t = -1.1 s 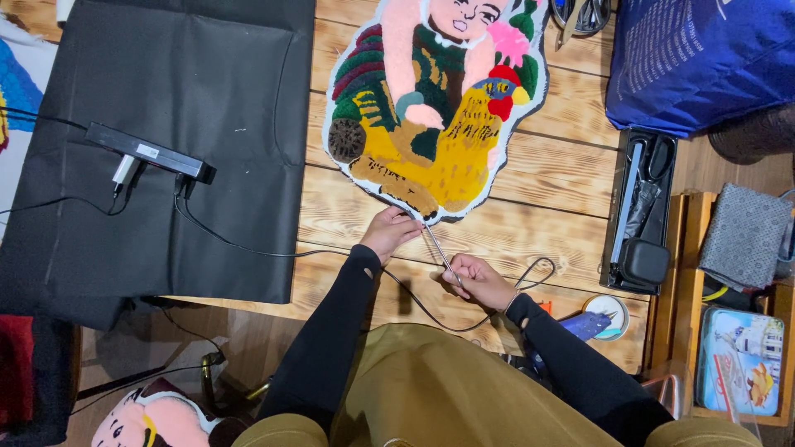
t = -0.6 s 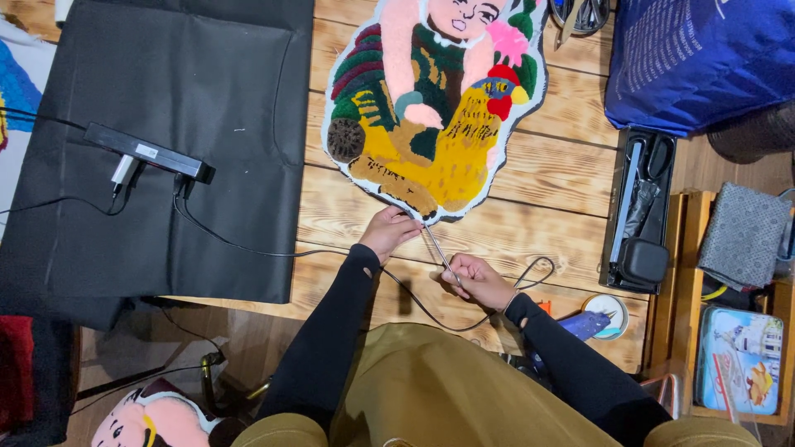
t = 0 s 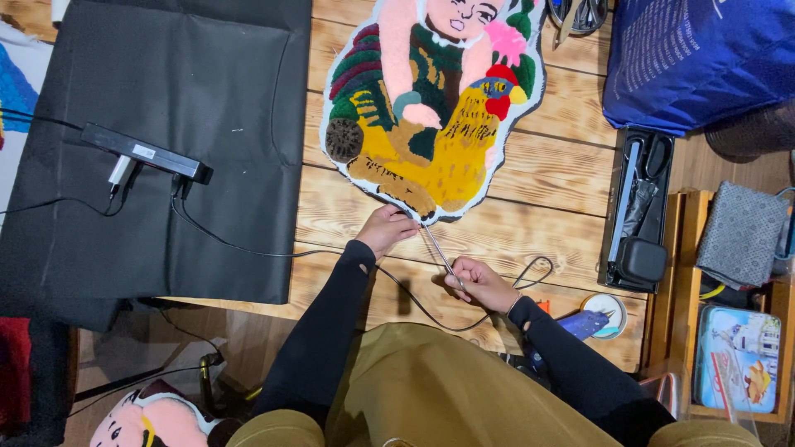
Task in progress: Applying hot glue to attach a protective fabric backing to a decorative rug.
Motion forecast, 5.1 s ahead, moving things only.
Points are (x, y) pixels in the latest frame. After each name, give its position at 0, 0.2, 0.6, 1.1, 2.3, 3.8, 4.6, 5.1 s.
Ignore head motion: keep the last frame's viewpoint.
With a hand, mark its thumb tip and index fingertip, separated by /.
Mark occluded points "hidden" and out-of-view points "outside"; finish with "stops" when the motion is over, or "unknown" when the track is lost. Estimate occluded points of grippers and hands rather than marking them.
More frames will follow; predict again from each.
small silver scissors: (445, 261) (446, 266) (566, 211) (560, 185) (221, 97) (249, 77) stops
translucent hot glue stick: (624, 201) (624, 201) (624, 201) (624, 201) (624, 201) (624, 201) (624, 201) (632, 185)
left hand: (414, 222)/(417, 208) (414, 222)/(415, 210) (431, 216)/(424, 224) (462, 192)/(455, 202) (225, 80)/(166, 57) (553, 194)/(551, 193) (532, 178)/(526, 186) (541, 179)/(539, 183)
right hand: (448, 278)/(456, 283) (454, 281)/(463, 285) (558, 228)/(566, 232) (555, 207)/(559, 203) (406, 191)/(406, 193) (679, 234)/(671, 233) (654, 191)/(669, 187) (642, 182)/(645, 190)

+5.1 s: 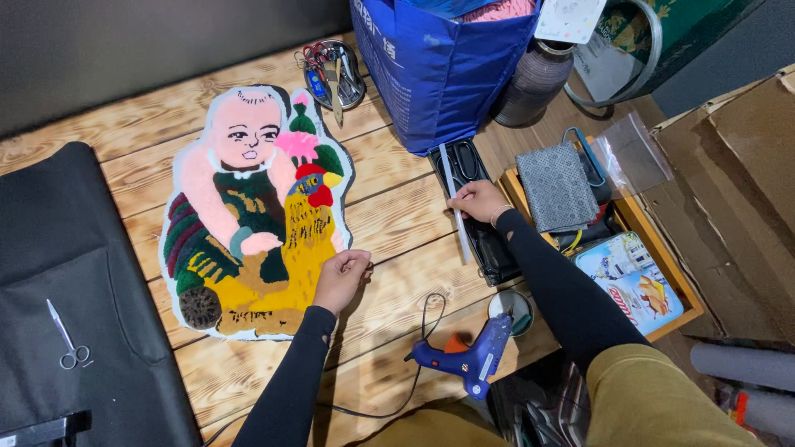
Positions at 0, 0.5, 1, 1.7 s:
translucent hot glue stick: (455, 204) (383, 250) (377, 242) (413, 205)
large black scissors: (468, 174) (463, 182) (464, 174) (438, 192)
left hand: (365, 257)/(370, 258) (395, 253)/(395, 245) (389, 247)/(389, 242) (442, 239)/(425, 213)
right hand: (451, 203)/(460, 205) (460, 182)/(470, 172) (461, 176)/(474, 164) (436, 172)/(439, 157)

